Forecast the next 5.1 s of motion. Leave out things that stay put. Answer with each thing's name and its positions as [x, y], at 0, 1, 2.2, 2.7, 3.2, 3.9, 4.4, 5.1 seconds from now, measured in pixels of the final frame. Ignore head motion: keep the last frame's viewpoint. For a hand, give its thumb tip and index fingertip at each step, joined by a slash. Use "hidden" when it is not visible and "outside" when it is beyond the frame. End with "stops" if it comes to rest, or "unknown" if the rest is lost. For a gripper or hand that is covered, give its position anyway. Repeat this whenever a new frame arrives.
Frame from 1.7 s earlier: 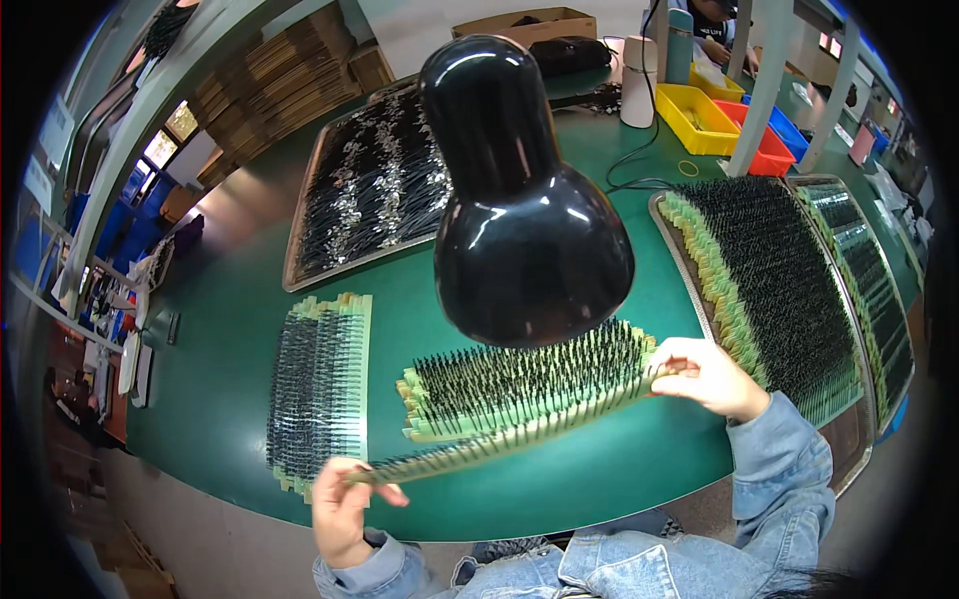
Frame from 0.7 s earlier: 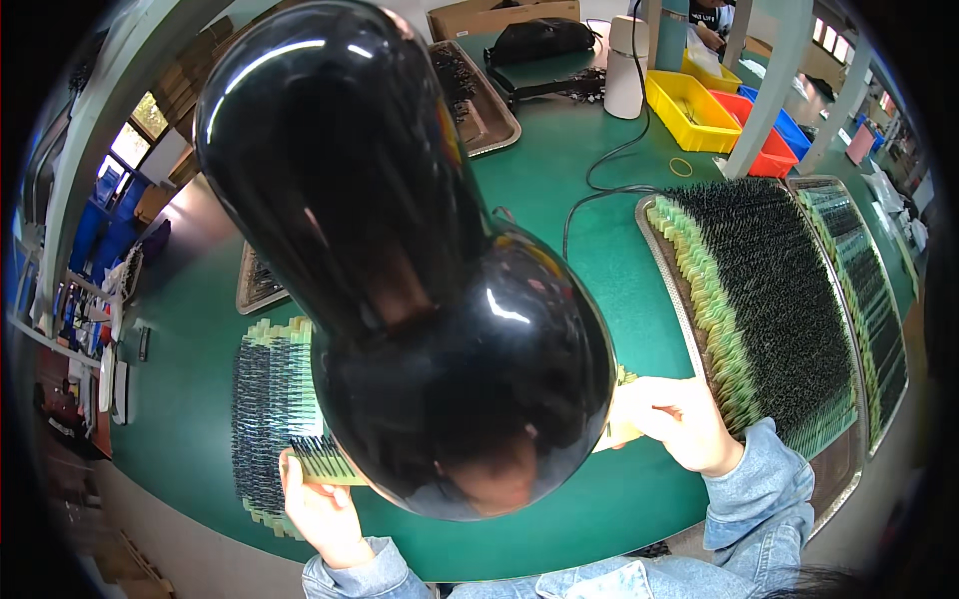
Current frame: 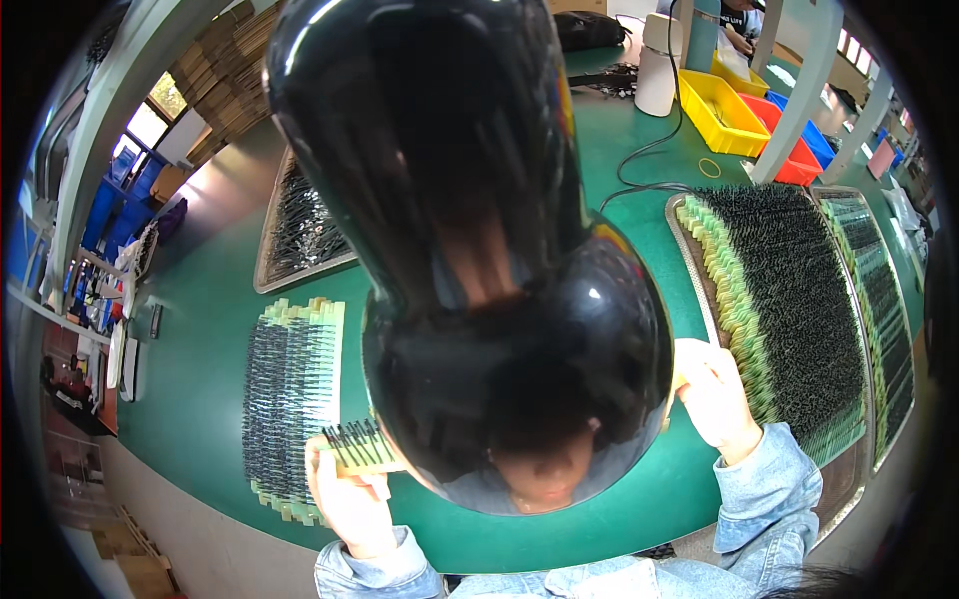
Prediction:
green strip with black pins: [506, 419] [520, 421] [530, 413] [513, 420] [515, 411] [516, 410] [522, 412] [360, 400]
left hand: [316, 454]/[318, 439] [382, 471]/[392, 465] [368, 443]/[349, 406] [361, 454]/[346, 428] [344, 448]/[353, 442] [340, 449]/[344, 432] [378, 456]/[381, 460] [341, 507]/[342, 506]
right hand: [677, 361]/[653, 352] [690, 338]/[677, 310] [697, 325]/[673, 309] [693, 337]/[664, 325] [699, 334]/[670, 343] [690, 338]/[663, 350] [696, 320]/[678, 323] [642, 414]/[628, 399]

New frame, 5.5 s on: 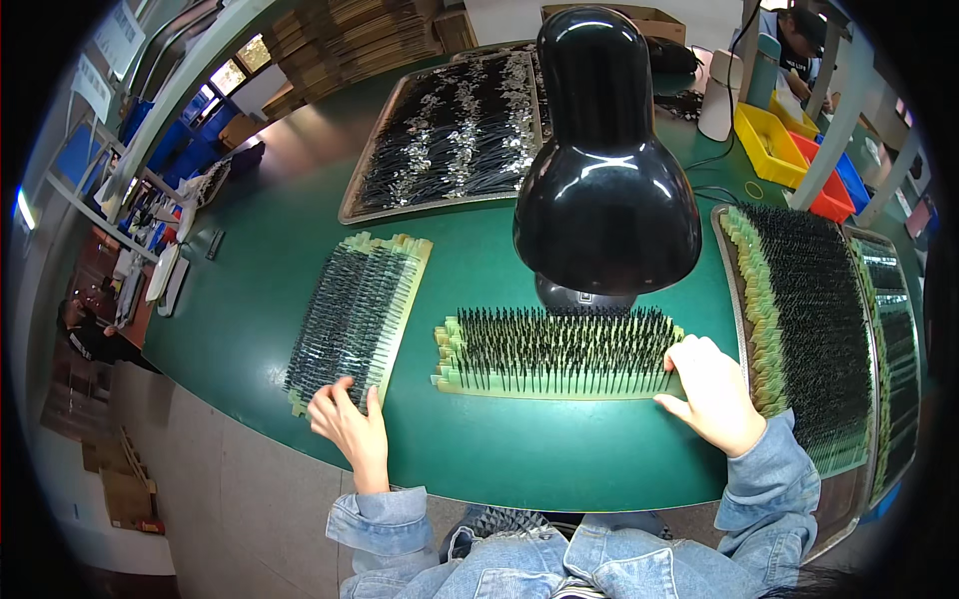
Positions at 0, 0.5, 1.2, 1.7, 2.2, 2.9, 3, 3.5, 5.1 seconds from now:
green strip with black pins: [557, 379] [564, 383] [561, 352] [559, 347] [563, 355] [560, 361] [558, 363] [570, 342] [550, 352]
left hand: [371, 391]/[355, 386] [460, 403]/[453, 372] [401, 362]/[404, 359] [381, 347]/[382, 333] [373, 352]/[370, 341] [371, 358]/[365, 341] [370, 359]/[364, 343] [416, 348]/[419, 349] [449, 369]/[436, 329]
right hand: [669, 401]/[677, 369] [671, 400]/[680, 367] [686, 338]/[685, 335] [688, 341]/[670, 329] [691, 361]/[686, 341] [686, 375]/[694, 378] [687, 374]/[691, 377] [715, 324]/[693, 316] [724, 296]/[707, 280]

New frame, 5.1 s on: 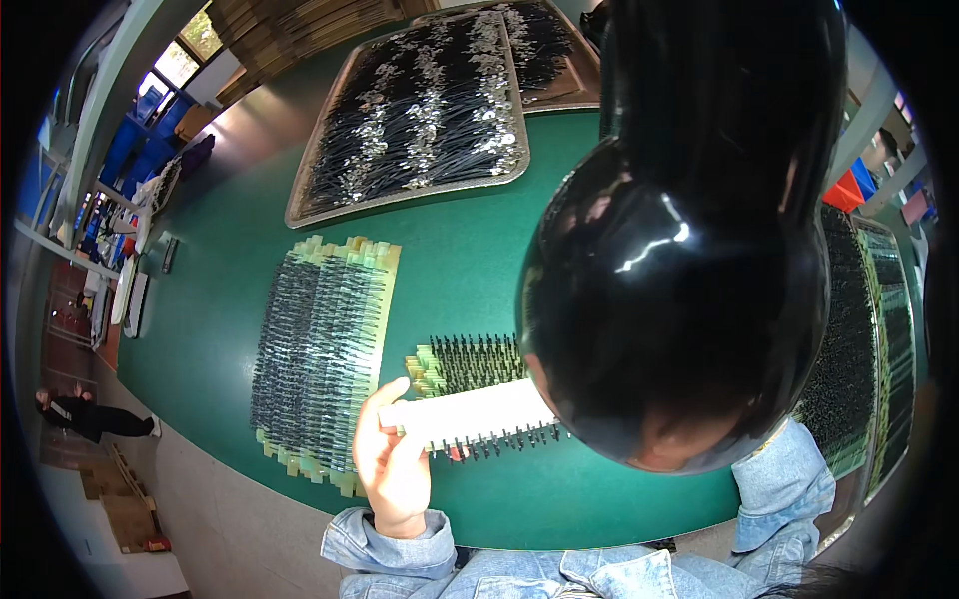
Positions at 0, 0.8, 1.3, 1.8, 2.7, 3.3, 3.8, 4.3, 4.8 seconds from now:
green strip with black pins: [547, 404] [570, 402] [572, 391] [566, 406] [567, 398] [550, 420] [364, 356] [334, 340] [345, 349]
left hand: [424, 431]/[402, 379] [392, 418]/[396, 393] [383, 421]/[396, 387] [369, 409]/[363, 391] [440, 436]/[439, 429] [481, 480]/[488, 464] [361, 437]/[355, 435] [338, 420]/[314, 412] [442, 432]/[429, 406]
right hand: [745, 314]/[725, 292] [724, 330]/[709, 317] [741, 332]/[724, 336] [724, 355]/[703, 339] [728, 317]/[710, 300] [739, 334]/[705, 336] [673, 394]/[668, 378] [667, 416]/[671, 373] [665, 413]/[667, 375]

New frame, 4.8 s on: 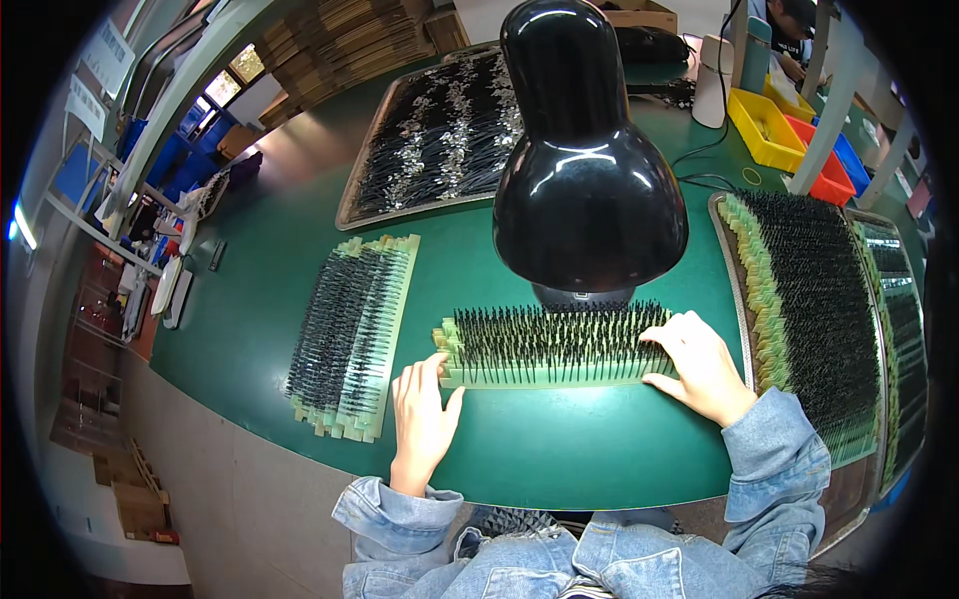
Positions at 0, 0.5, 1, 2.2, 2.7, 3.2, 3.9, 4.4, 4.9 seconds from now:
green strip with black pins: [554, 370] [560, 392] [553, 372] [539, 371] [532, 383] [545, 373] [564, 378] stops
left hand: [459, 393]/[449, 365] [454, 401]/[447, 383] [408, 389]/[408, 383] [365, 359]/[367, 345] [361, 356]/[367, 346] [366, 355]/[375, 347] [420, 379]/[435, 359] [440, 381]/[442, 377] [460, 380]/[452, 362]
right hand: [656, 379]/[652, 339] [660, 384]/[653, 351] [660, 363]/[677, 348] [686, 351]/[662, 338] [677, 377]/[664, 365] [689, 346]/[669, 337] [726, 308]/[717, 299] [704, 305]/[684, 287] [718, 296]/[699, 276]

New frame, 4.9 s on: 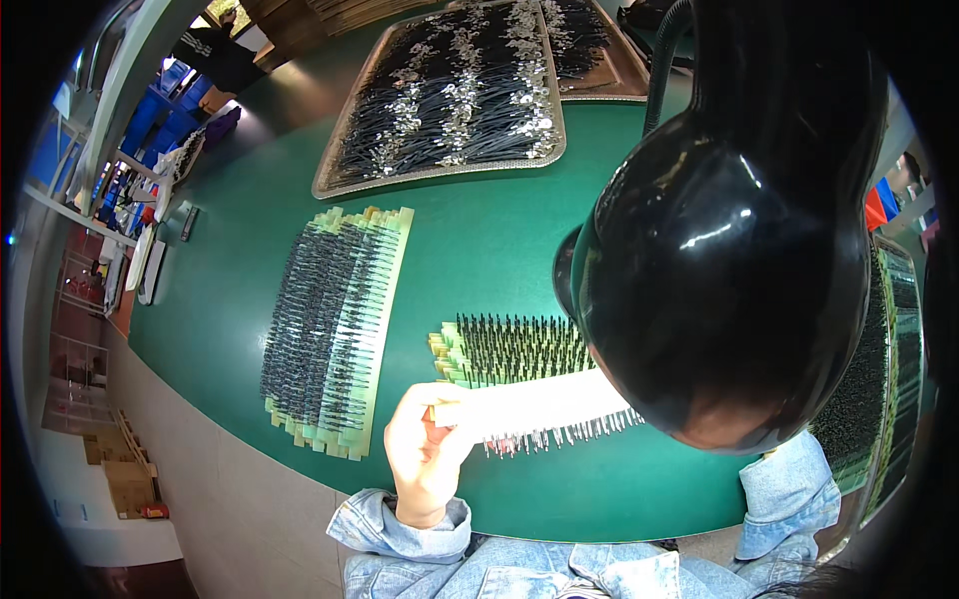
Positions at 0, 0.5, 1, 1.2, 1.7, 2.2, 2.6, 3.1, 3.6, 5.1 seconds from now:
green strip with black pins: [584, 401] [583, 389] [631, 392] [613, 391] [616, 390] [617, 393] [630, 401] [614, 393] [617, 425] [389, 323]
left hand: [472, 422]/[462, 398] [454, 403]/[430, 365] [441, 389]/[421, 347] [412, 394]/[393, 356] [392, 389]/[394, 355] [384, 394]/[391, 369] [386, 379]/[405, 368] [458, 404]/[470, 421] [529, 468]/[542, 432] [473, 415]/[467, 383]
right hand: [768, 326]/[749, 297] [784, 329]/[768, 297] [772, 347]/[761, 320] [758, 346]/[747, 320] [771, 348]/[750, 332] [781, 356]/[757, 364] [768, 378]/[757, 386] [778, 332]/[763, 338] [777, 322]/[763, 325] [691, 417]/[693, 383]

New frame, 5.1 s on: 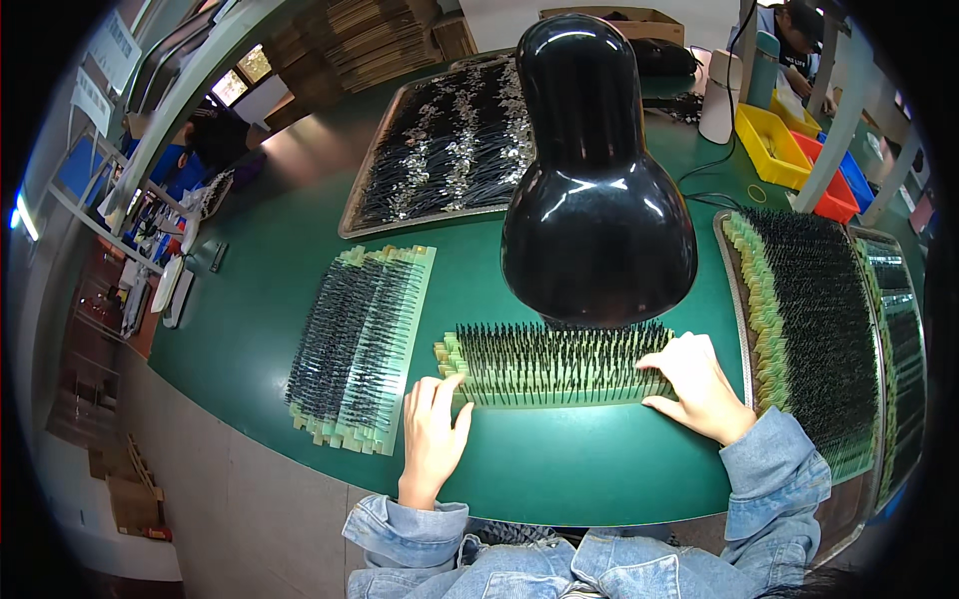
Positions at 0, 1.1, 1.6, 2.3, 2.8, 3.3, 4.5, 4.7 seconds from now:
green strip with black pins: [560, 388] [551, 373] [540, 400] [552, 396] [559, 395] [564, 392] [559, 396] [549, 366]
left hand: [466, 409]/[460, 378] [399, 368]/[403, 370] [379, 373]/[384, 366] [384, 376]/[387, 370] [428, 389]/[424, 382] [448, 392]/[449, 385] [430, 382]/[417, 369] [433, 388]/[410, 356]
right hand: [657, 403]/[650, 369] [689, 346]/[679, 344] [704, 379]/[681, 362] [689, 358]/[682, 348] [708, 328]/[694, 329] [706, 318]/[693, 303] [691, 331]/[688, 314] [695, 329]/[690, 314]

